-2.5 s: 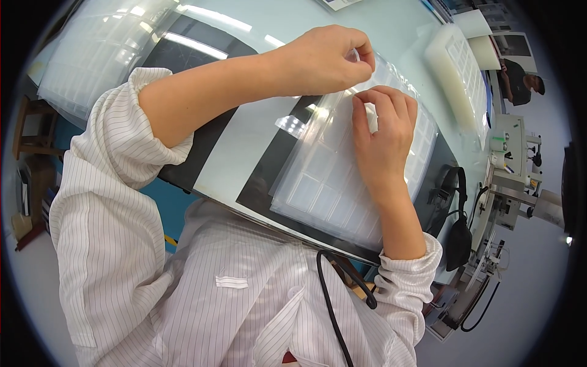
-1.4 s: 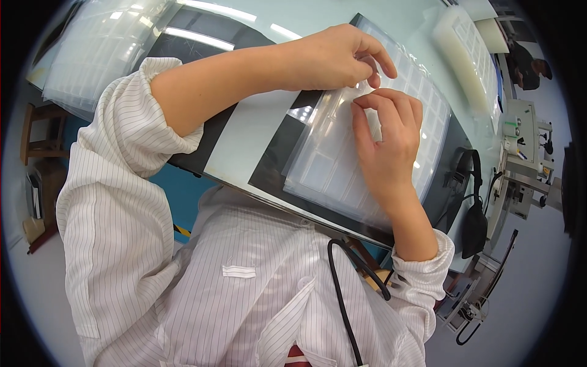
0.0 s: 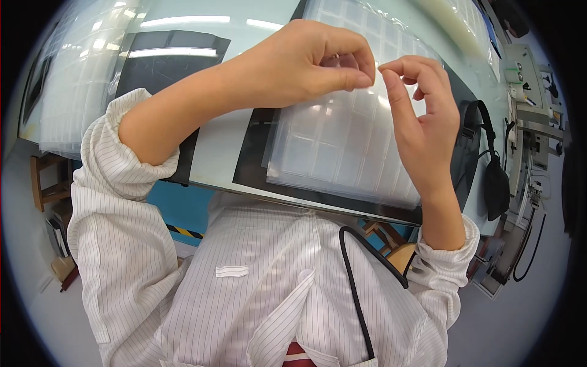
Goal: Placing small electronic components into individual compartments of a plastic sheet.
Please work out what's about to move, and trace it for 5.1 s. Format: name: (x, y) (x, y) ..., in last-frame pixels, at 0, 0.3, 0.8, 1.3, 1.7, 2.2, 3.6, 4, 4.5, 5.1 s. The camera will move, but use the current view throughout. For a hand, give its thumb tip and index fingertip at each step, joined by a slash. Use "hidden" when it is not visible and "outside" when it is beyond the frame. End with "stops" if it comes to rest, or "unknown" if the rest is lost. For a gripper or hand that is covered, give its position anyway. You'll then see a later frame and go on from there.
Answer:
bunch of small clear film pieces: (341, 62) (333, 50) (334, 53) (349, 65) (352, 67) (370, 77) (383, 79) (390, 82) (393, 91) (391, 91)
left hand: (365, 80)/(361, 74) (355, 68)/(367, 65) (354, 64)/(370, 65) (369, 82)/(375, 83) (371, 81)/(379, 81) (393, 92)/(392, 92) (403, 96)/(402, 96) (410, 100)/(407, 99) (414, 111)/(406, 107) (414, 111)/(406, 107)
right hand: (382, 82)/(386, 77) (378, 100)/(380, 91) (376, 96)/(380, 88) (397, 110)/(398, 99) (389, 108)/(395, 103) (414, 111)/(416, 105) (419, 125)/(425, 122) (421, 123)/(426, 117) (432, 134)/(435, 127) (433, 131)/(438, 128)

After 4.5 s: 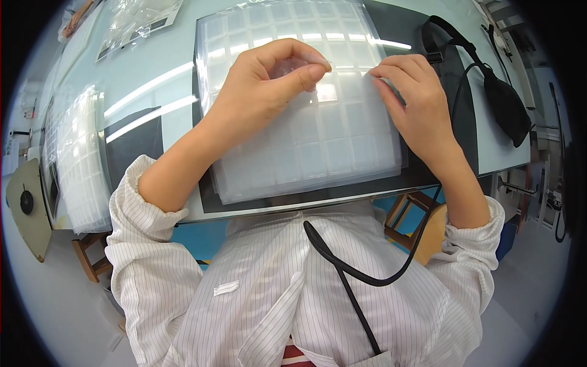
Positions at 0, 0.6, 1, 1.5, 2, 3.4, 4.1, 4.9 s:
bunch of small clear film pieces: (293, 67) (292, 68) (300, 75) (291, 69) (292, 71) (297, 67) (305, 77) (276, 63)
left hand: (323, 72)/(323, 72) (324, 72)/(324, 71) (331, 87)/(330, 80) (320, 74)/(323, 74) (320, 77)/(323, 76) (325, 76)/(327, 75) (329, 84)/(332, 85) (305, 66)/(308, 70)
right hand: (382, 80)/(380, 71) (381, 76)/(382, 70) (353, 83)/(350, 76) (391, 111)/(389, 101) (387, 112)/(388, 105) (370, 113)/(367, 103) (367, 117)/(364, 108) (347, 118)/(340, 107)

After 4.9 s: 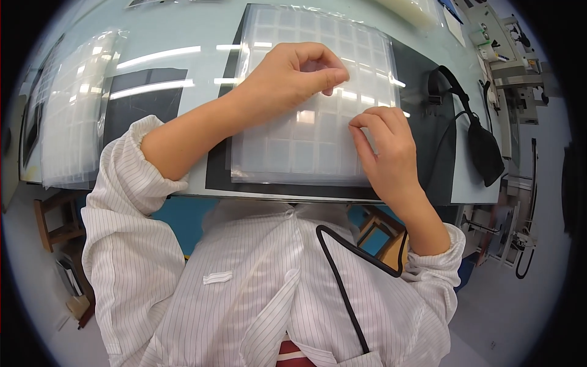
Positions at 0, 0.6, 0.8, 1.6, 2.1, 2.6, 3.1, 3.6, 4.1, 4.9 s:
bunch of small clear film pieces: (319, 67) (320, 68) (322, 69) (302, 47) (302, 48) (321, 66) (303, 44) (303, 46) (304, 48) (302, 38)
left hand: (345, 78)/(341, 82) (345, 81)/(341, 84) (347, 82)/(341, 84) (324, 54)/(321, 63) (328, 56)/(325, 62) (349, 84)/(342, 89) (326, 50)/(324, 58) (328, 55)/(323, 62) (328, 56)/(321, 64) (310, 28)/(311, 37)
right hand: (358, 131)/(356, 120) (359, 128)/(358, 119) (360, 123)/(360, 114) (339, 124)/(335, 113) (342, 123)/(336, 114) (358, 87)/(364, 85) (322, 119)/(319, 108) (323, 117)/(319, 105) (321, 120)/(318, 111) (305, 114)/(301, 104)

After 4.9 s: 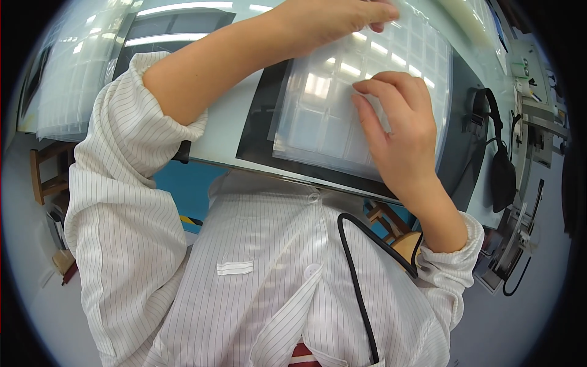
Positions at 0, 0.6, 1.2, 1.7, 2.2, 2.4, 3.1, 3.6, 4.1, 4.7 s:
bunch of small clear film pieces: (378, 18) (384, 18) (385, 18) (387, 19) (400, 29) (402, 39) (396, 36) (399, 43) (395, 43) (396, 52)
left hand: (392, 11)/(386, 20) (396, 16)/(388, 26) (402, 17)/(393, 29) (395, 14)/(390, 27) (414, 25)/(400, 40) (432, 42)/(414, 60) (410, 27)/(404, 41) (417, 35)/(406, 53) (412, 32)/(406, 46) (415, 43)/(406, 55)
right hand: (364, 98)/(365, 88) (359, 97)/(363, 86) (367, 78)/(367, 64) (334, 89)/(333, 79) (386, 66)/(395, 58) (423, 51)/(430, 48) (327, 126)/(325, 117) (364, 104)/(370, 95) (380, 115)/(383, 103) (351, 139)/(351, 128)

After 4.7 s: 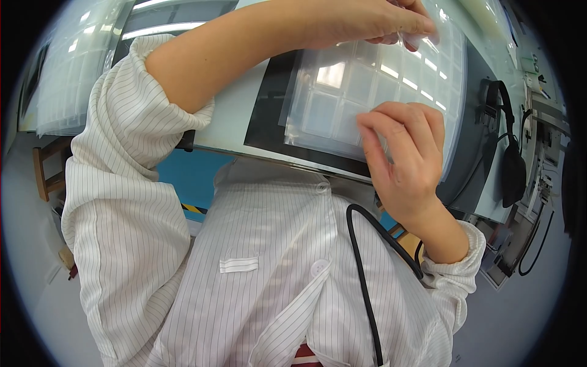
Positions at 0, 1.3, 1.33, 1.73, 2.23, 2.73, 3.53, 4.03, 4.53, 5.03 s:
bunch of small clear film pieces: (415, 37) (419, 54) (418, 54) (420, 58) (424, 89) (419, 74) (420, 98) (432, 89) (420, 88) (430, 96)
left hand: (435, 29)/(425, 41) (437, 50)/(427, 59) (437, 50)/(427, 59) (437, 52)/(426, 61) (445, 108)/(433, 103) (436, 75)/(424, 81) (436, 123)/(428, 116) (432, 118)/(434, 111) (434, 110)/(429, 106) (439, 127)/(436, 117)
right hand: (368, 125)/(369, 113) (388, 138)/(393, 128) (389, 137)/(394, 125) (389, 130)/(394, 120) (447, 112)/(455, 104) (408, 144)/(412, 133) (448, 130)/(456, 125) (419, 154)/(427, 142) (423, 146)/(431, 141) (449, 149)/(457, 142)

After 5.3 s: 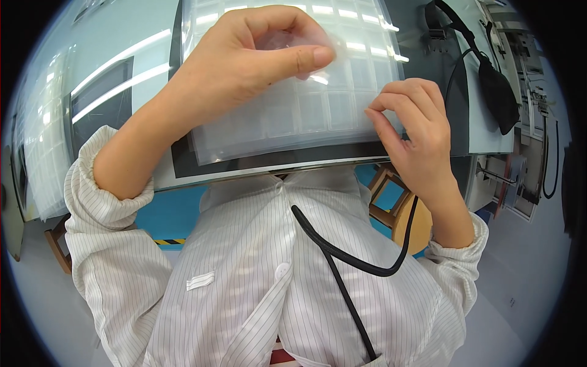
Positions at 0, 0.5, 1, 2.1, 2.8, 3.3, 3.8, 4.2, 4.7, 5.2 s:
bunch of small clear film pieces: (305, 51) (309, 54) (309, 57) (308, 60) (308, 44) outside hidden hidden hidden hidden
clear plastic sheet with grid of compartments: (290, 57) (290, 57) (290, 57) (290, 57) (290, 57) (290, 57) (290, 57) (290, 57) (280, 43) (283, 36)
left hand: (322, 67)/(328, 63) (310, 97)/(323, 88) (339, 87)/(339, 74) (320, 70)/(313, 64) (339, 48)/(327, 55) unknown
right hand: (381, 111)/(379, 97) (381, 110)/(380, 99) (387, 109)/(390, 100) (399, 108)/(401, 98) (352, 51)/(361, 42) outside outside outside outside outside

